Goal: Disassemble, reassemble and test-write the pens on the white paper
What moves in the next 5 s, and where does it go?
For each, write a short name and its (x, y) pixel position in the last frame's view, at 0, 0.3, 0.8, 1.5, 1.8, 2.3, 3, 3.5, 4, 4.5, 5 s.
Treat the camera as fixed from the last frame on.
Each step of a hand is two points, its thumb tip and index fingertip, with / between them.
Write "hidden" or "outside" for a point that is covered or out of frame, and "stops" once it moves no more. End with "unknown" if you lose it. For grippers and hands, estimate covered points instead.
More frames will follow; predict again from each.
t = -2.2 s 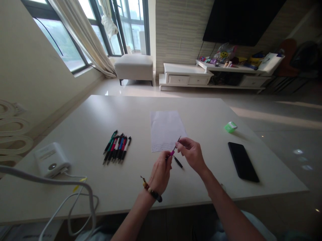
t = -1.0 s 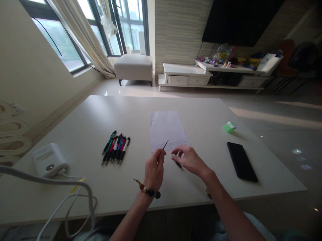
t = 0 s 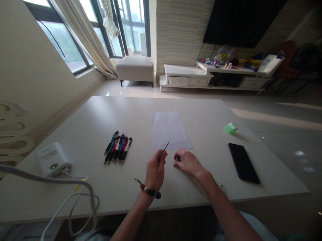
black grip section of pink pen: (178, 159) (178, 159) (178, 159) (178, 159) (178, 159) (178, 159) (180, 141) (169, 151) (171, 154) stops
thin ink refill of pink pen: (167, 146) (168, 147) (170, 149) (171, 150) (172, 150) (171, 150) (172, 149) hidden hidden hidden hidden
right hand: (175, 165)/(175, 161) (175, 164)/(174, 162) (178, 142)/(178, 142) (174, 147)/(177, 142) (178, 143)/(181, 140) (172, 153)/(175, 150) (186, 138)/(187, 132) (176, 146)/(175, 146) (176, 147)/(182, 157) (176, 148)/(180, 158) (175, 149)/(181, 160)

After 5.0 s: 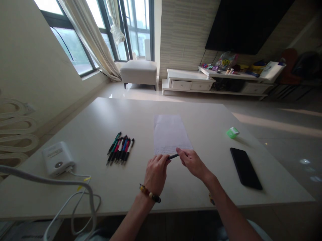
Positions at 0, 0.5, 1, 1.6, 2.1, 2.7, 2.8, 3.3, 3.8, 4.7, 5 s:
pink pen: (169, 158) (168, 158) (167, 158) (180, 148) (215, 146) (201, 147) (204, 147) (199, 149) (197, 147) (210, 136) (210, 136)
black grip section of pink pen: (174, 156) (173, 156) (172, 156) (171, 149) (203, 153) (191, 150) (193, 148) (190, 150) (189, 149) hidden hidden
white sheet of paper: (171, 134) (171, 134) (171, 134) (171, 134) (171, 134) (167, 140) (167, 140) (168, 137) stops
left hand: (169, 160)/(172, 158) (170, 161)/(172, 159) (167, 160)/(170, 158) (170, 153)/(176, 155) (173, 167)/(171, 155) (182, 181)/(182, 166) (181, 180)/(180, 163) (182, 179)/(180, 163) unknown
right hand: (177, 151)/(183, 162) (178, 151)/(183, 162) (176, 152)/(182, 163) (181, 150)/(178, 145) (223, 132)/(221, 144) (199, 140)/(193, 146) (191, 142)/(190, 146) (190, 147)/(187, 150) (189, 147)/(187, 151) (206, 140)/(209, 129) (210, 140)/(215, 133)

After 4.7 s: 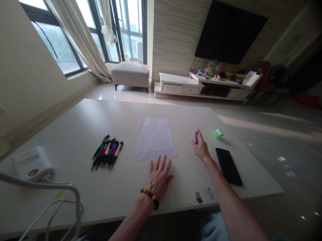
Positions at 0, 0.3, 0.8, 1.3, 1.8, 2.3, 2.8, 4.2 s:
white and black pen: (118, 151) (118, 151) (118, 151) (121, 149) (147, 152) (152, 163) (155, 168) (151, 163)
black grip section of white pen: (114, 161) (114, 161) (129, 160) (144, 158) (158, 157) (159, 162) (161, 165) (158, 162)
left hand: (169, 175)/(170, 161) (166, 177)/(169, 164) (117, 153)/(114, 155) (121, 153)/(118, 157) (151, 154)/(148, 150) (153, 166)/(155, 164) (155, 168)/(155, 177) (150, 164)/(153, 163)
right hand: (193, 142)/(196, 131) (198, 141)/(202, 134) (197, 138)/(200, 137) (190, 137)/(188, 137) (159, 153)/(161, 166) (160, 154)/(163, 168) (157, 159)/(163, 173) (158, 160)/(157, 164)

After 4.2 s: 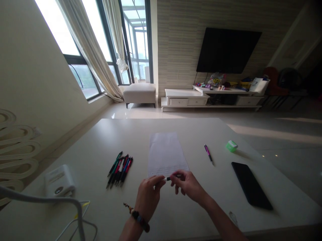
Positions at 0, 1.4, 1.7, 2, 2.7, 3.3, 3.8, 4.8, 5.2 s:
white and black pen: (165, 179) (165, 181) (166, 181) (168, 180) (171, 182) (172, 183) stops
black grip section of white pen: (172, 178) (171, 179) (171, 177) (173, 175) (175, 174) stops
left hand: (164, 180)/(167, 179) (163, 182)/(166, 180) (165, 181)/(167, 180) (170, 180)/(170, 184) (172, 180)/(174, 187) (174, 181)/(176, 187) stops
right hand: (171, 176)/(171, 180) (171, 178)/(172, 179) (172, 174)/(174, 176) (174, 174)/(175, 167) (174, 172)/(175, 168) (176, 171)/(175, 165) stops

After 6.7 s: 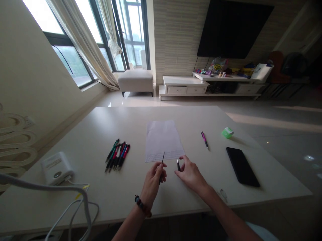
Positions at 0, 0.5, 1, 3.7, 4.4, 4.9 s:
black grip section of white pen: (179, 165) (178, 172) stops
thin ink refill of white pen: (163, 158) (167, 162) (162, 164) (175, 172) (175, 172) (171, 168)
small metal pen spring: hidden hidden (173, 161) (169, 167) stops
left hand: (165, 164)/(166, 169) (169, 168)/(170, 173) (165, 170)/(166, 175) (175, 215)/(170, 222) (159, 171)/(157, 174) (161, 171)/(160, 175)
right hand: (177, 171)/(178, 159) (173, 159)/(171, 160) (173, 160)/(174, 163) outside (176, 174)/(176, 174) (175, 176)/(173, 174)

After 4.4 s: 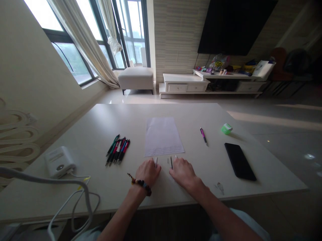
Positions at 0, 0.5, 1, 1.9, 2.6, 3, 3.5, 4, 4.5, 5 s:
white and black pen: (156, 161) (158, 164) (161, 165) (160, 164) (150, 161) (152, 161) (160, 161) (160, 160) (159, 162) (161, 163)
black grip section of white pen: (177, 158) (177, 158) (177, 158) (177, 158) (177, 158) (177, 158) (177, 158) (177, 158) (172, 148) (170, 150)
thin ink refill of white pen: (172, 163) (169, 161) (172, 143) (162, 157) (149, 154) (151, 153) (162, 155) (162, 155) (160, 158) (163, 158)
small metal pen spring: (168, 161) (168, 161) hidden hidden hidden (166, 158) (167, 149) hidden hidden hidden
left hand: (158, 164)/(155, 168) (160, 164)/(158, 168) (164, 166)/(162, 168) (164, 164)/(167, 160) (152, 160)/(156, 160) (154, 159)/(158, 162) (162, 162)/(164, 167) (162, 161)/(164, 166) (161, 163)/(163, 168) (162, 163)/(164, 168)
right hand: (174, 168)/(175, 168) (173, 169)/(172, 168) (171, 148)/(170, 150) (161, 160)/(163, 163) (168, 163)/(168, 161) (167, 162)/(165, 160) (170, 147)/(170, 146) (169, 155)/(171, 153) (178, 142)/(178, 143) (176, 144)/(176, 145)

